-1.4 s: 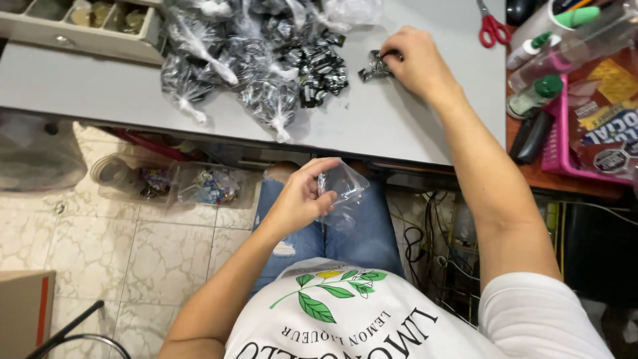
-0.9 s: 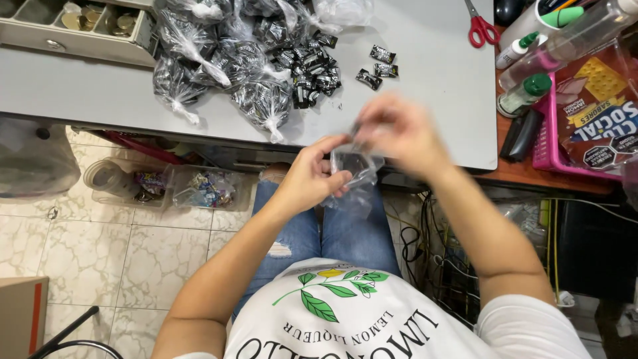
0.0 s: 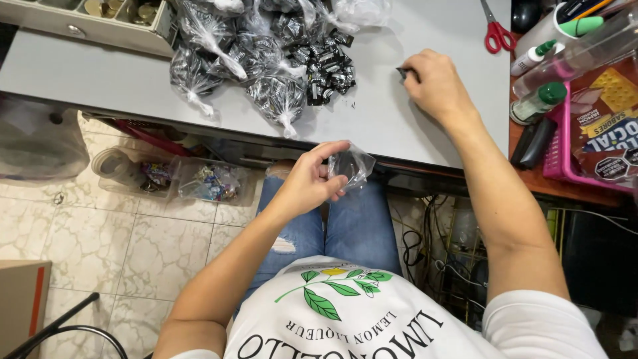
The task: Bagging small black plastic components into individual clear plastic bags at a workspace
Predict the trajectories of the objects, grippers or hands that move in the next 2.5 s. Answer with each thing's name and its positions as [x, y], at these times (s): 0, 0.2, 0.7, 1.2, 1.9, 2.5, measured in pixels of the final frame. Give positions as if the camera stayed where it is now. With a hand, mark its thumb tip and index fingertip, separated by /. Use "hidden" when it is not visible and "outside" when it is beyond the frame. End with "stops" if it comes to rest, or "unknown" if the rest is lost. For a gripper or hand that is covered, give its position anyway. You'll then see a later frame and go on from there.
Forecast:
small clear plastic bag: [351, 168] [353, 170] [338, 164] [303, 179] [297, 206] [336, 174]
bunch of small black components: [404, 73] [396, 92] hidden hidden hidden hidden
small black component: hidden hidden [273, 267] [273, 267] [293, 206] hidden
left hand: [347, 178]/[351, 146] [350, 175]/[352, 144] [350, 173]/[348, 136] [295, 188]/[277, 196] [305, 215]/[306, 176] [329, 194]/[339, 156]
right hand: [411, 74]/[403, 68] [398, 90]/[393, 81] [350, 167]/[341, 157] [322, 245]/[307, 246] [303, 209]/[292, 197] [365, 78]/[348, 64]

